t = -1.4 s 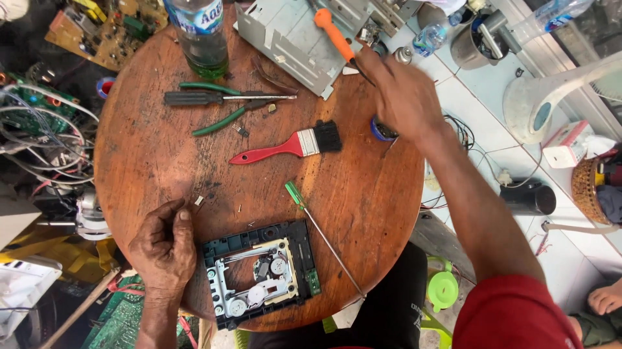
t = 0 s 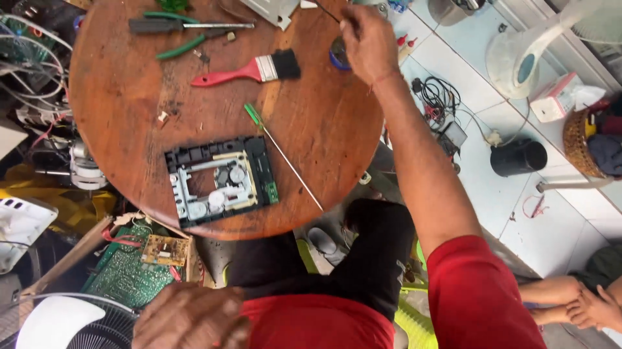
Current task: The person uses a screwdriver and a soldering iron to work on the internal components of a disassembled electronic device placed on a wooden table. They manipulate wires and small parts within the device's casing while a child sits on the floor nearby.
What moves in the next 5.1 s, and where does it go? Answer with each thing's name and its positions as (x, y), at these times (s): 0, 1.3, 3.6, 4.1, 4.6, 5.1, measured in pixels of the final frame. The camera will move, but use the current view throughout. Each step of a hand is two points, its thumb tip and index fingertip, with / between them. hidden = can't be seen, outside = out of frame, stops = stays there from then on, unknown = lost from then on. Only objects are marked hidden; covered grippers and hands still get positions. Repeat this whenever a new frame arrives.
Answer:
small white glue bottle: hidden hidden hidden (391, 174) (319, 258) (314, 292)
left hand: (252, 318)/(243, 296) (207, 261)/(204, 234) unknown
right hand: (346, 21)/(343, 8) (341, 65)/(342, 55) (385, 55)/(386, 57) (396, 178)/(389, 170) (381, 242)/(375, 230) (347, 288)/(334, 278)

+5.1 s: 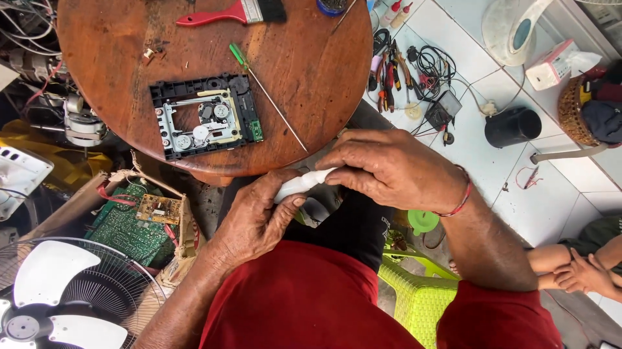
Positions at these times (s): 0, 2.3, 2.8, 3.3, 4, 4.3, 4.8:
small white glue bottle: (299, 184) (410, 98) (405, 95) stops
right hand: (330, 175)/(318, 165) (407, 96)/(412, 94) (414, 121)/(416, 124) (325, 190)/(323, 182) (274, 260)/(270, 246) (269, 266)/(266, 251) (264, 252)/(262, 242)

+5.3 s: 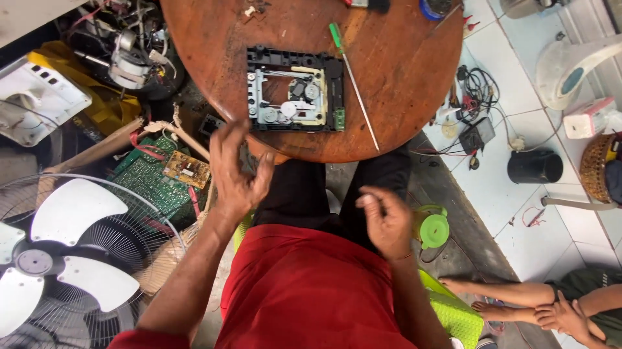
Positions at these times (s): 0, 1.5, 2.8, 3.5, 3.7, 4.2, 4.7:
small green and brown circuit board: (251, 12) (222, 41) (261, 69) (252, 75) (199, 92) hidden hidden
left hand: (269, 153)/(251, 122) (221, 50)/(240, 52) (262, 92)/(240, 63) (254, 93)/(229, 63) (202, 107)/(191, 87) (214, 136)/(212, 139) (209, 118)/(199, 111)
right hand: (367, 194)/(361, 188) (372, 119)/(374, 112) stops

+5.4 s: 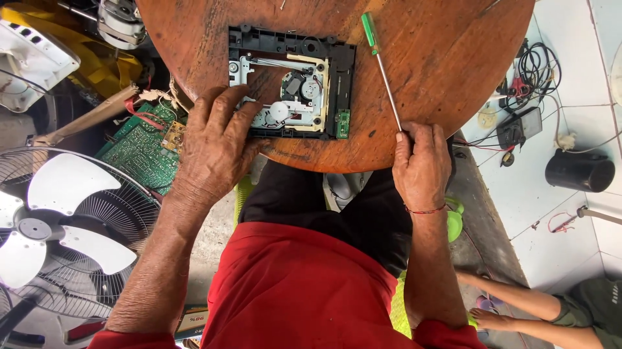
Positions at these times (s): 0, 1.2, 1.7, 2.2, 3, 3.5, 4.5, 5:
black optical disc drive mechanism: (291, 84) (296, 90) (301, 90) (301, 92) (294, 94) stops
left hand: (271, 139)/(261, 102) (275, 142)/(264, 106) (277, 147)/(261, 102) (272, 146)/(253, 91) (271, 148)/(262, 113) (296, 144)/(278, 99) (285, 140)/(259, 95) (240, 110)/(242, 98)
right hand: (402, 134)/(405, 126) (402, 132)/(406, 127) (402, 136)/(406, 127) (402, 135)/(406, 127) (400, 137)/(406, 128) (386, 94)/(395, 83) (299, 117)/(295, 100) (281, 106)/(273, 96)

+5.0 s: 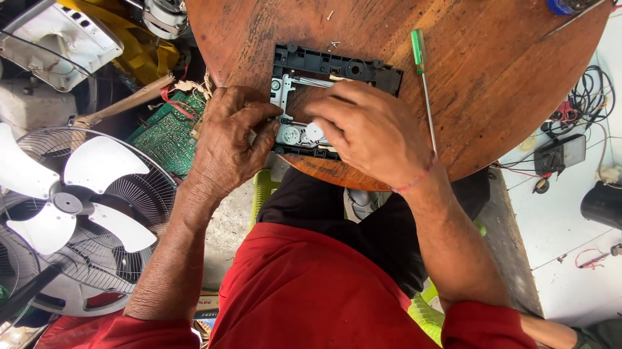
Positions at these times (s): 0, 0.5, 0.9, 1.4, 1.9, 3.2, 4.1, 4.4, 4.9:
black optical disc drive mechanism: (333, 105) (333, 103) (335, 105) (332, 104) (334, 106) (338, 114) (345, 115) (354, 126) (340, 112)
left hand: (276, 120)/(279, 108) (279, 121)/(282, 112) (282, 121)/(279, 116) (272, 119)/(272, 117) (277, 118)/(274, 113) (278, 121)/(280, 106) (307, 164)/(311, 128) (315, 174)/(317, 135) (308, 157)/(309, 126)
right hand: (318, 120)/(311, 109) (305, 122)/(302, 114) (298, 120)/(293, 118) (299, 126)/(297, 124) (297, 124)/(295, 120) (312, 110)/(308, 98) (384, 185)/(392, 157) (398, 189)/(404, 165) (405, 168)/(410, 153)

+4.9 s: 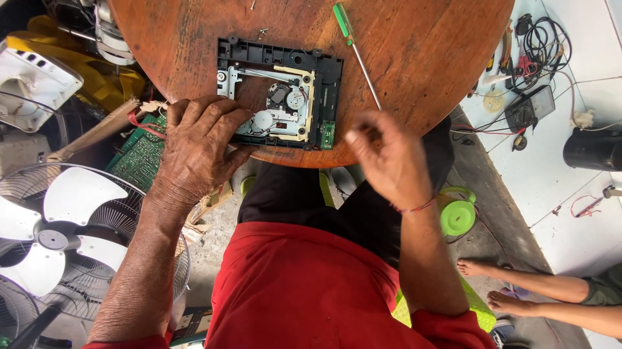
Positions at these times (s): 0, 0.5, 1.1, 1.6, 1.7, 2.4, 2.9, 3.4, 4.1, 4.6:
black optical disc drive mechanism: (278, 94) (269, 88) (268, 82) (265, 85) (265, 84) (266, 82) (268, 85) (258, 78) (262, 70) (264, 73)
long green-handled screwdriver: (360, 60) (364, 66) (453, 134) (372, 113) (371, 111) (363, 109) (350, 108) (354, 91) (324, 93) (337, 87)
left hand: (258, 144)/(249, 112) (262, 144)/(246, 110) (283, 139)/(258, 95) (282, 139)/(251, 93) (282, 139)/(252, 93) (281, 138)/(251, 92) (280, 140)/(253, 94) (279, 137)/(270, 93) (330, 108)/(319, 103) (326, 101)/(340, 85)
right hand: (349, 135)/(353, 121) (340, 34)/(352, 2) (491, 146)/(516, 132) (392, 113)/(433, 100) (389, 111)/(428, 96) (359, 124)/(397, 81) (345, 132)/(335, 123) (345, 95)/(358, 56) (391, 88)/(359, 101) (408, 95)/(365, 73)

